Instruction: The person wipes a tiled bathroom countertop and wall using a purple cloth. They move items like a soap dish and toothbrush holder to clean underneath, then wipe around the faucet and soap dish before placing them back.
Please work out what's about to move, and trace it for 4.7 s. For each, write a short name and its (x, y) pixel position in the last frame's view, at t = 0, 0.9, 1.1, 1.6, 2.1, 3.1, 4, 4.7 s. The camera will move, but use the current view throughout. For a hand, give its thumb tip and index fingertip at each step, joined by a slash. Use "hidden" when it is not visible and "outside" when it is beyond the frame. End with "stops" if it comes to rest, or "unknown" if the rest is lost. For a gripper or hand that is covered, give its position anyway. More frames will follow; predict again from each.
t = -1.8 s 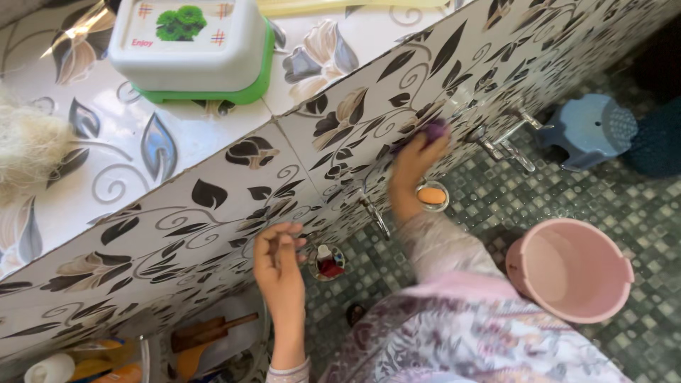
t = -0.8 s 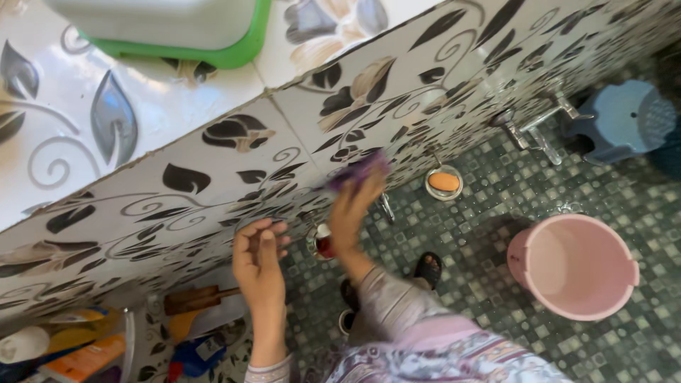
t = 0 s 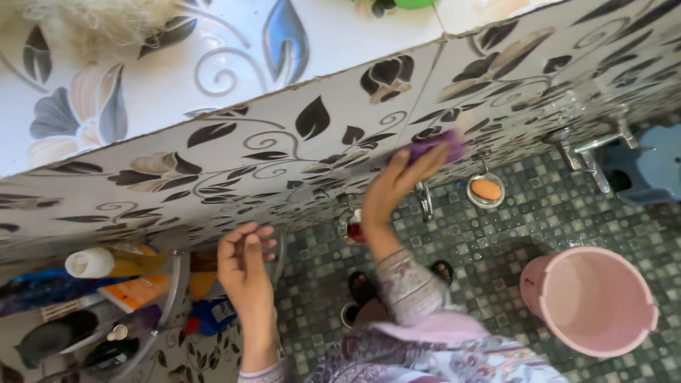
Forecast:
purple cloth: (431, 149) (506, 119) (370, 103) (531, 43) outside outside (656, 87) outside
left hand: (252, 237)/(253, 229) (239, 246)/(239, 236) (232, 243)/(234, 234) (206, 250)/(204, 240) (321, 216)/(309, 196) (557, 171)/(521, 158) (558, 225)/(510, 225) (512, 194)/(452, 193)
right hand: (404, 152)/(443, 143) (468, 115)/(511, 107) (279, 164)/(326, 120) (428, 86)/(490, 56) (669, 50)/outside outside (629, 136)/(642, 108) outside

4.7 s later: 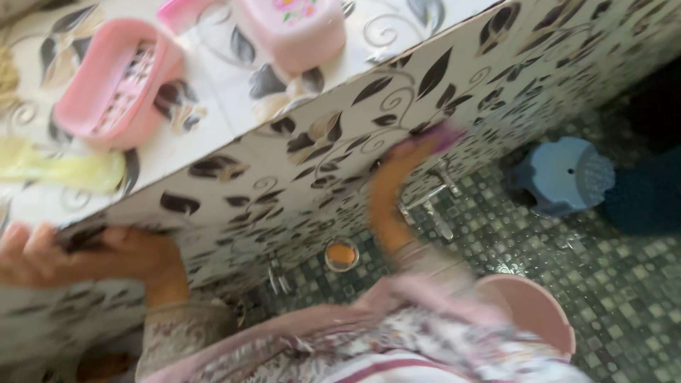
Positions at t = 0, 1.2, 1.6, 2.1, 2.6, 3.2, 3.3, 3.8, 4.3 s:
purple cloth: (431, 138) (467, 143) (447, 173) (487, 205) (592, 174) (667, 145) outside (577, 169) outside
left hand: (101, 230)/(48, 225) (143, 219)/(90, 204) (218, 216)/(193, 198) (416, 249)/(424, 235) (462, 211)/(445, 161) (483, 191)/(486, 179) (485, 191)/(488, 177) (484, 195)/(489, 182) (482, 198)/(485, 183)
right hand: (428, 129)/(463, 111) (441, 150)/(469, 138) (419, 193)/(454, 172) (478, 204)/(502, 202) (593, 168)/(602, 169) (638, 160)/outside outside (612, 181)/(598, 153) outside

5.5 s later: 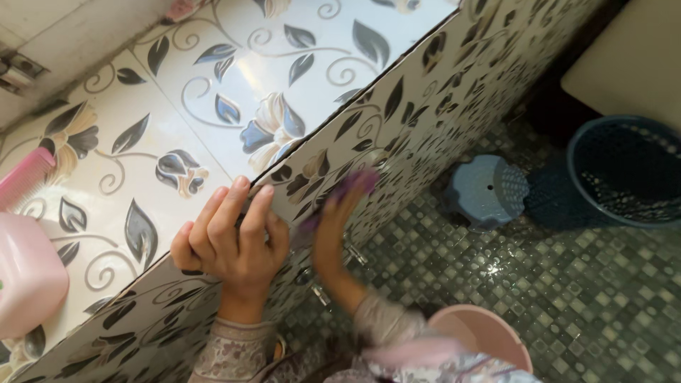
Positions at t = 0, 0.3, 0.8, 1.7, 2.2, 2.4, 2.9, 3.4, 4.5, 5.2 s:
purple cloth: (346, 194) (404, 165) (428, 129) (175, 228) (305, 123) (110, 231) (260, 94) (124, 258) (67, 248) (83, 232)
left hand: (261, 201)/(267, 190) (269, 199)/(277, 187) (259, 287)/(258, 272) outside outside outside outside outside outside outside
right hand: (334, 200)/(367, 178) (398, 161)/(420, 152) (418, 129)/(439, 119) (164, 267)/(171, 234) (275, 133)/(310, 112) (111, 265)/(94, 234) (229, 126)/(265, 90) (146, 269)/(90, 275) (72, 288)/(19, 247) (119, 247)/(46, 241)

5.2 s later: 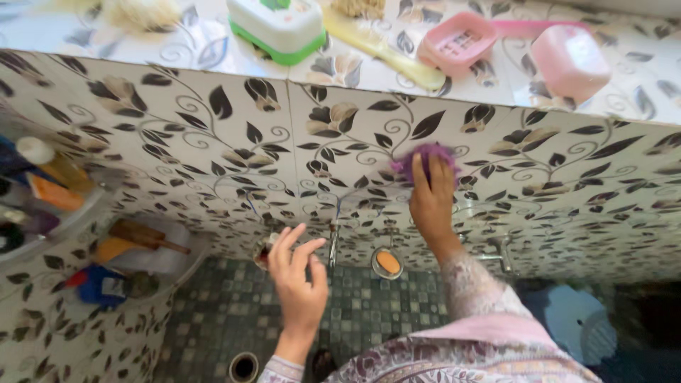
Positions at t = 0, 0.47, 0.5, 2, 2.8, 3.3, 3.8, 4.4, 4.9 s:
purple cloth: (427, 163) (427, 170) (428, 170) (328, 98) (339, 104) (343, 99) (373, 121) (329, 212) (329, 244)
left hand: (314, 258)/(319, 241) (422, 169)/(411, 157) (425, 166)/(416, 156) (337, 109)/(329, 92) (344, 112)/(341, 93) (357, 104)/(353, 85) (376, 136)/(376, 118) (324, 190)/(330, 187) (335, 217)/(351, 226)
right hand: (423, 183)/(417, 154) (439, 168)/(431, 164) (440, 166)/(432, 163) (442, 114)/(439, 104) (447, 116)/(441, 106) (450, 114)/(443, 106) (447, 110)/(441, 106) (339, 208)/(341, 189) (331, 222)/(342, 221)

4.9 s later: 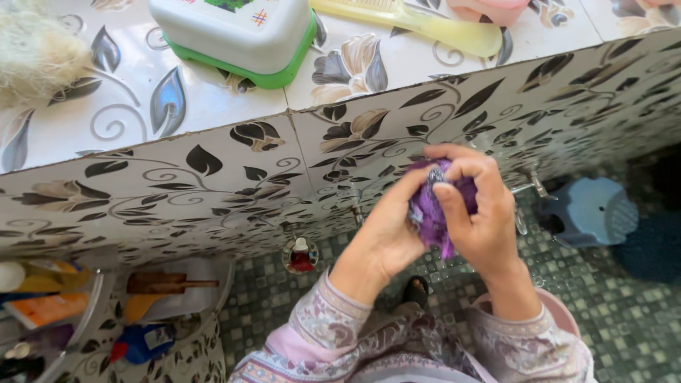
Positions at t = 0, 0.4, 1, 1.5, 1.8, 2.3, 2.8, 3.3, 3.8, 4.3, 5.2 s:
purple cloth: (436, 204) (471, 145) (519, 162) (536, 160) (539, 165) (501, 174) (526, 163) (462, 164) (494, 137) (417, 153) (519, 130)
left hand: (424, 167)/(444, 169) (421, 163)/(436, 163) (428, 168)/(443, 172) (424, 170)/(442, 175) (417, 174)/(436, 180) (404, 175)/(420, 176) (394, 176)/(414, 178) (371, 178)/(391, 180) (348, 177)/(370, 173) (355, 167)/(372, 161) (366, 154)/(383, 155)
right hand: (439, 181)/(452, 174) (491, 106)/(507, 118) (537, 129)/(550, 143) (559, 125)/(572, 138) (562, 129)/(570, 145) (530, 140)/(541, 156) (550, 134)/(556, 151) (481, 132)/(496, 143) (538, 85)/(542, 114) (420, 118)/(439, 120) (549, 91)/(563, 104)

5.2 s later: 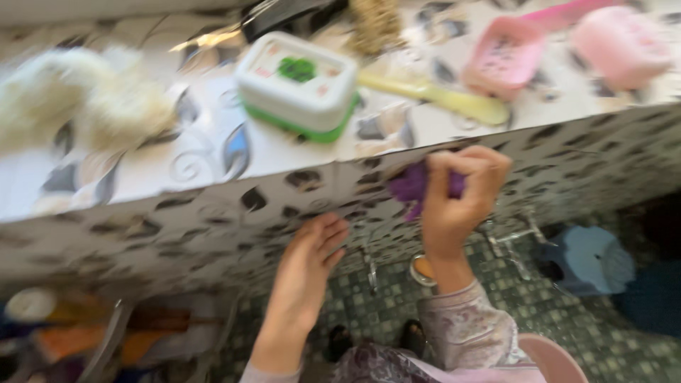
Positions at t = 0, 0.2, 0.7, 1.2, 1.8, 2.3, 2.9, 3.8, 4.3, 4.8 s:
purple cloth: (420, 185) (503, 169) (577, 146) (531, 124) (622, 59) (580, 48) (556, 86) (461, 133) (417, 143) (420, 144)
left hand: (314, 223)/(332, 218) (315, 225)/(334, 222) (332, 224)/(350, 222) (342, 228)/(360, 224) (361, 220)/(372, 212) (382, 225)/(389, 212) (397, 229)/(402, 216) (382, 257)/(382, 250) (340, 278)/(344, 271) (322, 263)/(329, 259)
right hand: (432, 154)/(444, 161) (531, 135)/(536, 148) (613, 111)/(605, 129) (564, 80)/(560, 97) (666, 7)/(659, 29) (609, 1)/(607, 17) (581, 45)/(583, 50) (458, 109)/(468, 110) (438, 121)/(437, 126) (433, 126)/(437, 127)

